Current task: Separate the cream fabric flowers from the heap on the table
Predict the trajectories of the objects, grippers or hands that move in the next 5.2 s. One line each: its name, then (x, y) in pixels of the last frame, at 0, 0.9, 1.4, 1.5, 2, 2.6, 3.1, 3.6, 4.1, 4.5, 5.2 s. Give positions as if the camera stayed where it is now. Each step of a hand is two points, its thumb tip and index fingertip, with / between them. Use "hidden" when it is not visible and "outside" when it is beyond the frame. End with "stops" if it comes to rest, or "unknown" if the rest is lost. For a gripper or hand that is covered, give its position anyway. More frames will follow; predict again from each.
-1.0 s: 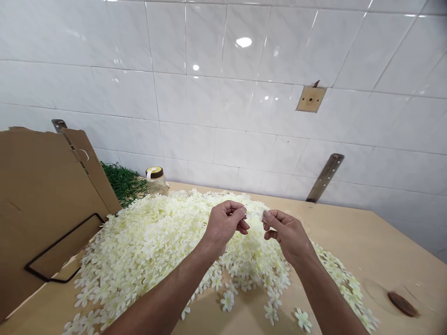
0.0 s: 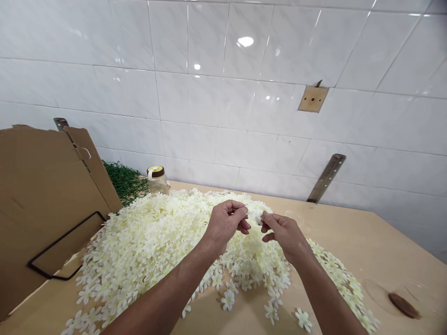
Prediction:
left hand: (248, 210)/(247, 211) (256, 218)/(256, 223) (259, 214)/(255, 221) (259, 214)/(256, 221) (258, 216)/(255, 220) (249, 210)/(247, 213) (249, 211)/(247, 214) (249, 212)/(248, 215) (252, 213)/(250, 217) (255, 218)/(254, 221) (258, 215)/(255, 222)

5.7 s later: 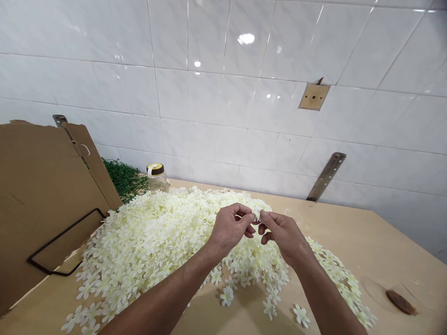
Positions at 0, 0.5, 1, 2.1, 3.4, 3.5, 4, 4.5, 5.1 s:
left hand: (256, 216)/(253, 217) (247, 208)/(245, 210) (248, 209)/(246, 210) (257, 213)/(255, 217) (252, 208)/(250, 213) (252, 207)/(249, 213) (249, 208)/(246, 213) (253, 215)/(250, 219) (257, 214)/(255, 219)
right hand: (260, 212)/(257, 228) (260, 211)/(260, 222) (262, 209)/(260, 225) (260, 213)/(257, 226) (262, 212)/(262, 225) (264, 211)/(263, 225) (260, 211)/(253, 217) (258, 215)/(257, 225) (260, 213)/(261, 228)

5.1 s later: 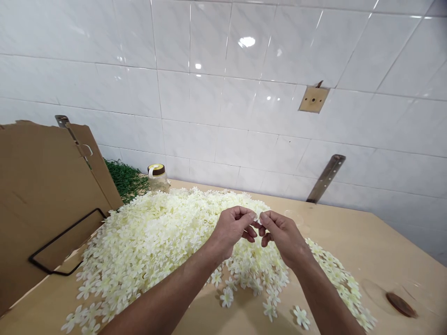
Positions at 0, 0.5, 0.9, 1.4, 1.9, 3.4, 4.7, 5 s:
right hand: (260, 214)/(261, 229) (259, 217)/(260, 227) (262, 212)/(263, 229) (260, 214)/(260, 229) (259, 213)/(257, 231) (263, 219)/(264, 234) (263, 213)/(254, 221) (259, 216)/(260, 227)

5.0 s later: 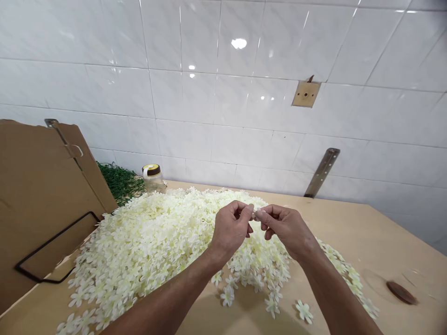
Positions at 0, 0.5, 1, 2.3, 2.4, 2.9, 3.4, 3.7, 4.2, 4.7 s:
cream fabric flower: (227, 296) (227, 296) (227, 296) (227, 296) (227, 296) (227, 296) (225, 296) (235, 263) (251, 212) (254, 212)
left hand: (254, 206)/(252, 216) (252, 203)/(251, 215) (257, 209)/(256, 213) (243, 207)/(243, 202) (242, 206)/(243, 202) (244, 206)/(245, 201) (244, 207)/(245, 203) (245, 207)/(247, 207) (251, 204)/(253, 216) (253, 209)/(250, 206)
right hand: (257, 210)/(258, 222) (263, 206)/(264, 225) (264, 205)/(262, 221) (264, 205)/(262, 219) (262, 207)/(260, 221) (245, 246)/(248, 253) (235, 293)/(236, 298) (237, 251)/(243, 260) (256, 214)/(259, 217) (257, 213)/(256, 210)

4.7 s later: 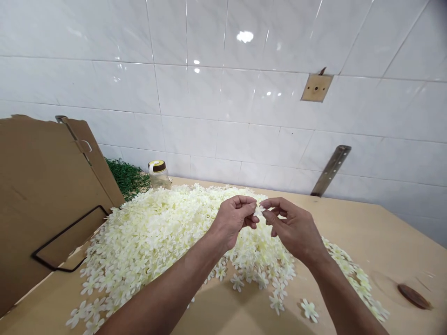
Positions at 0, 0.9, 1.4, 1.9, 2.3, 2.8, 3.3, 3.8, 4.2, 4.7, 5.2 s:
cream fabric flower: (260, 208) (264, 207) (270, 215) (269, 214) (271, 213) (271, 213) (265, 211) (263, 213) (265, 213) (261, 213) (268, 212)
left hand: (259, 206)/(256, 203) (259, 199)/(257, 204) (263, 201)/(262, 211) (266, 205)/(262, 211) (257, 201)/(255, 206) (252, 201)/(250, 200) (258, 202)/(259, 210) (261, 205)/(260, 212) (266, 207)/(263, 213) (261, 210)/(261, 209) (259, 205)/(259, 206)
right hand: (263, 210)/(262, 207) (269, 204)/(268, 218) (270, 202)/(272, 220) (270, 204)/(274, 224) (274, 202)/(276, 221) (272, 202)/(276, 219) (269, 203)/(270, 221) (265, 207)/(267, 222) (267, 205)/(270, 224) (262, 210)/(259, 221) (268, 207)/(270, 223)

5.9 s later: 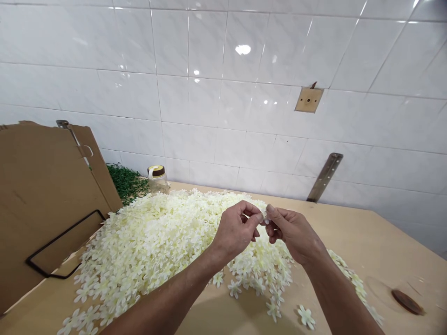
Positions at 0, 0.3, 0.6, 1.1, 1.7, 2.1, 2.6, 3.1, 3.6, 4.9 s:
cream fabric flower: (306, 316) (306, 316) (306, 316) (306, 316) (284, 271) (272, 248) (260, 223) (260, 216) (257, 215) (255, 213)
left hand: (262, 216)/(261, 218) (263, 215)/(262, 220) (254, 218)/(255, 223) (263, 241)/(266, 245) outside/(306, 326) (273, 242)/(267, 241) (263, 226)/(260, 219) (259, 212)/(257, 223) (255, 210)/(251, 220) (255, 211)/(255, 219)
right hand: (266, 207)/(266, 226) (265, 210)/(267, 232) (264, 210)/(264, 228) (271, 209)/(270, 223) (271, 213)/(272, 229) (265, 218)/(265, 230) (260, 219)/(261, 223) (262, 214)/(262, 217) (252, 217)/(253, 215) (253, 216)/(253, 215)

